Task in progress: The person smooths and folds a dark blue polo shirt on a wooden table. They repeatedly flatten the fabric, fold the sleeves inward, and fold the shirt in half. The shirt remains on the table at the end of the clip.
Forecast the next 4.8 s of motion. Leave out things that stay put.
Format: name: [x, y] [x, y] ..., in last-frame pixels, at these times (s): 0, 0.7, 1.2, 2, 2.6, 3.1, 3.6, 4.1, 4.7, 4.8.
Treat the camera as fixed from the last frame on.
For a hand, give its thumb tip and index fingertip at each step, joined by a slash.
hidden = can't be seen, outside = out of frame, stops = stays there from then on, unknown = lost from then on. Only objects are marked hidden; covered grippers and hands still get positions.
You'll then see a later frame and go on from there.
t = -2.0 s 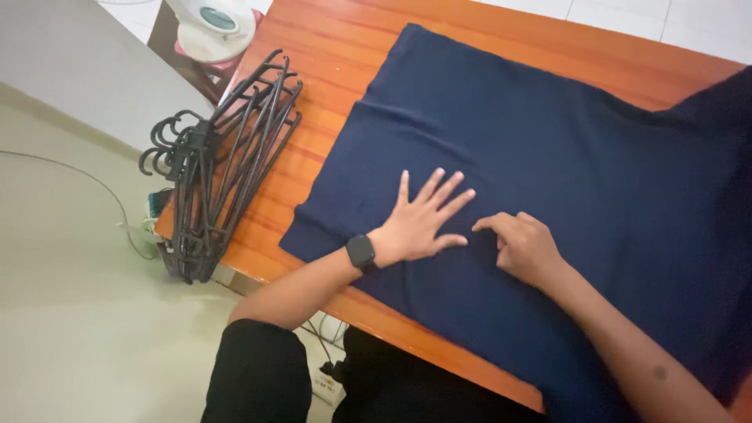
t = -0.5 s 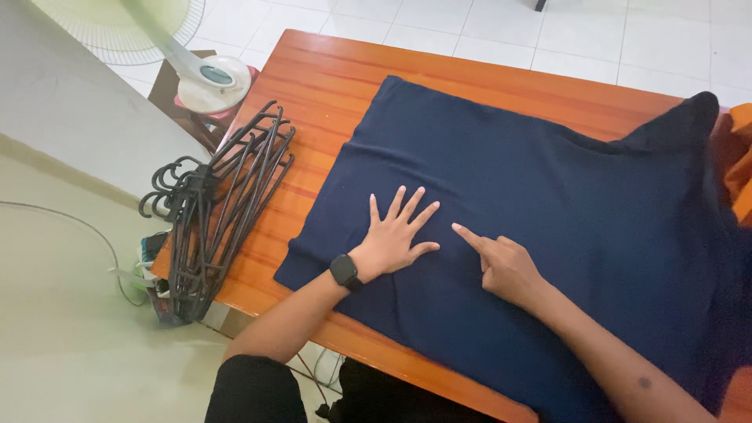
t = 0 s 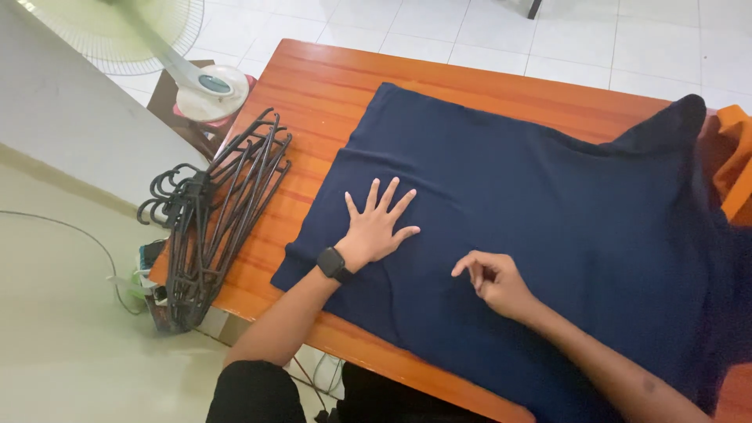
left hand: [416, 228]/[412, 192] [416, 227]/[411, 191] [420, 234]/[412, 194] [398, 201]/[391, 167] [443, 269]/[443, 220] [414, 220]/[408, 182] [410, 218]/[393, 177] [444, 269]/[448, 224] [422, 233]/[412, 192] [434, 252]/[429, 205]
right hand: [483, 289]/[456, 273] [477, 282]/[449, 278] stops

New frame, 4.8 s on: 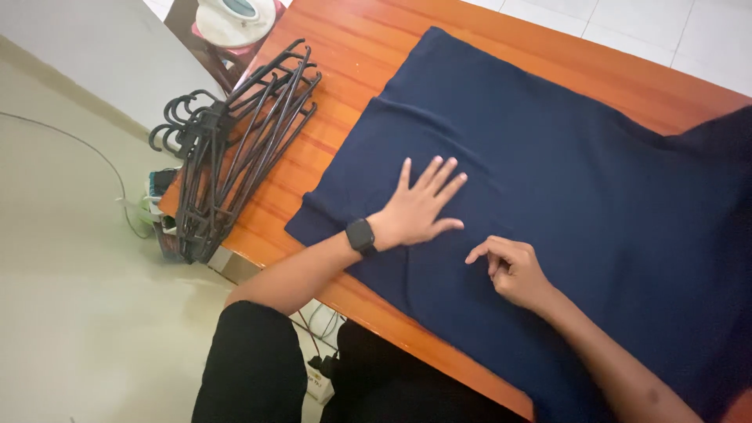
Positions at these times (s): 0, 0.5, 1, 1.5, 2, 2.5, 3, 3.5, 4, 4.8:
left hand: [461, 226]/[463, 176] [463, 226]/[470, 179] [425, 164]/[416, 127] [467, 241]/[476, 194] [433, 172]/[427, 133] [422, 171]/[401, 126] [464, 229]/[463, 178] [453, 209]/[450, 163] [453, 210]/[449, 165] [439, 198]/[425, 151]

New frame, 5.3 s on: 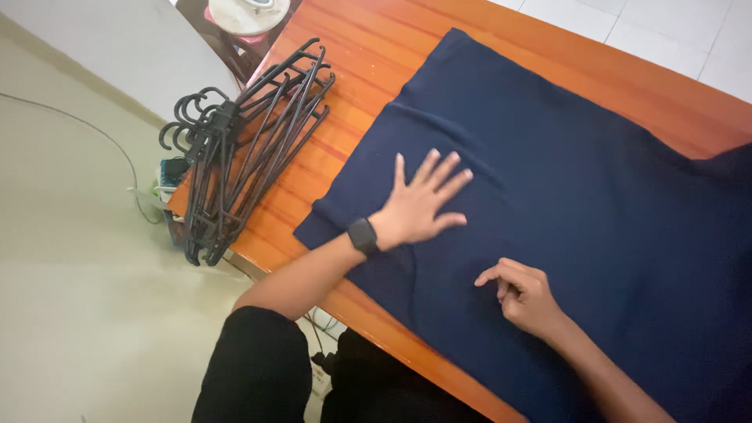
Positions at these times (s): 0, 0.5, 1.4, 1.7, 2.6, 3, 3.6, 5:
left hand: [463, 222]/[467, 174] [458, 212]/[449, 159] [455, 199]/[451, 155] [454, 200]/[452, 155] [456, 200]/[451, 157] [482, 249]/[496, 198] [484, 290]/[507, 243] [434, 157]/[424, 119]
right hand: [506, 284]/[480, 283] [511, 285]/[480, 280] [516, 283]/[484, 279] [516, 281]/[484, 279] [513, 280]/[487, 282] [519, 280]/[509, 279] [510, 278]/[500, 294] [511, 278]/[500, 293]

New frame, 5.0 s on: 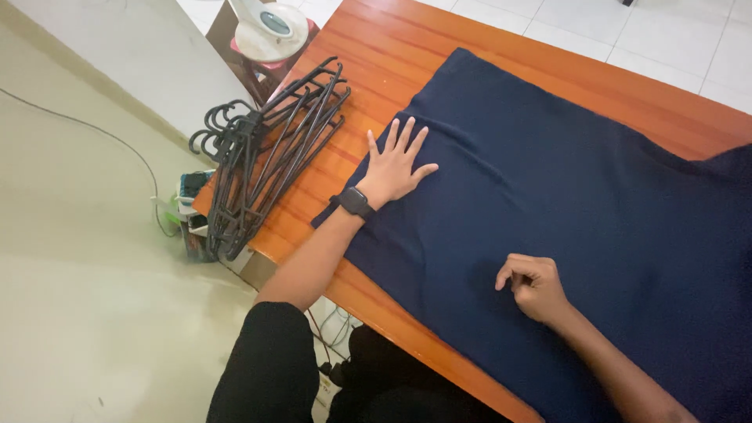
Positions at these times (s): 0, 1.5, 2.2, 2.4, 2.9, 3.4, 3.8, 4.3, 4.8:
left hand: [434, 164]/[424, 130] [465, 216]/[463, 171] [434, 168]/[429, 134] [435, 173]/[420, 135] [488, 276]/[507, 231] [446, 186]/[432, 144] [490, 288]/[508, 241] [434, 165]/[426, 131] [491, 290]/[508, 243]
right hand: [513, 278]/[502, 291] [526, 278]/[517, 275] [534, 278]/[521, 271] [529, 277]/[512, 269] [531, 272]/[518, 263] [527, 274]/[510, 265] [532, 273]/[511, 263] [527, 271]/[506, 266] [534, 270]/[519, 262]

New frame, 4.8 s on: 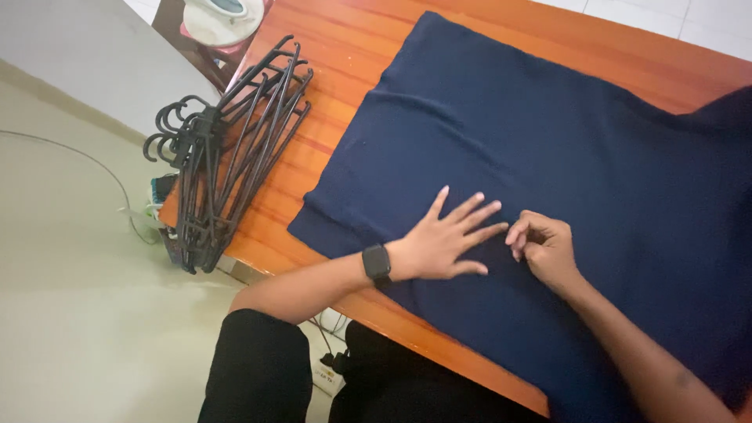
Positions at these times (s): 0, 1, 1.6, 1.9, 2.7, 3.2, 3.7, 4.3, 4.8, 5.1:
left hand: [485, 273]/[499, 223] [488, 288]/[504, 229] [405, 139]/[387, 101] [484, 277]/[497, 217] [435, 174]/[428, 134] [438, 174]/[428, 134] [438, 176]/[430, 132] [440, 179]/[430, 132] [442, 184]/[430, 132] [444, 184]/[430, 133]

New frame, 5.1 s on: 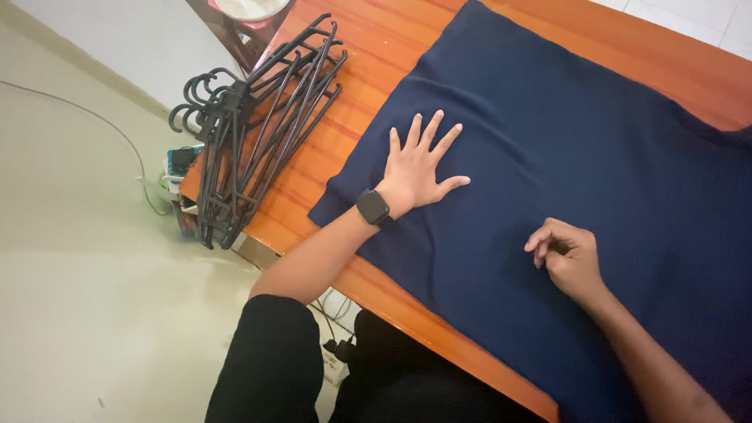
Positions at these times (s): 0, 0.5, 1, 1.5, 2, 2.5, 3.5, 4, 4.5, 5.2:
left hand: [467, 178]/[457, 124] [492, 224]/[514, 187] [506, 273]/[482, 249] [506, 278]/[483, 251] [505, 285]/[483, 257] [503, 288]/[483, 263] [502, 316]/[490, 290] [505, 304]/[476, 289] [511, 288]/[484, 279] [449, 151]/[451, 119]
right hand: [550, 255]/[531, 250] [526, 247]/[532, 247] [493, 313]/[526, 281] [488, 315]/[521, 280] [490, 316]/[525, 283] [492, 316]/[523, 287] [490, 334]/[513, 304] [485, 313]/[505, 297] [489, 281]/[506, 287] [489, 239]/[509, 248]

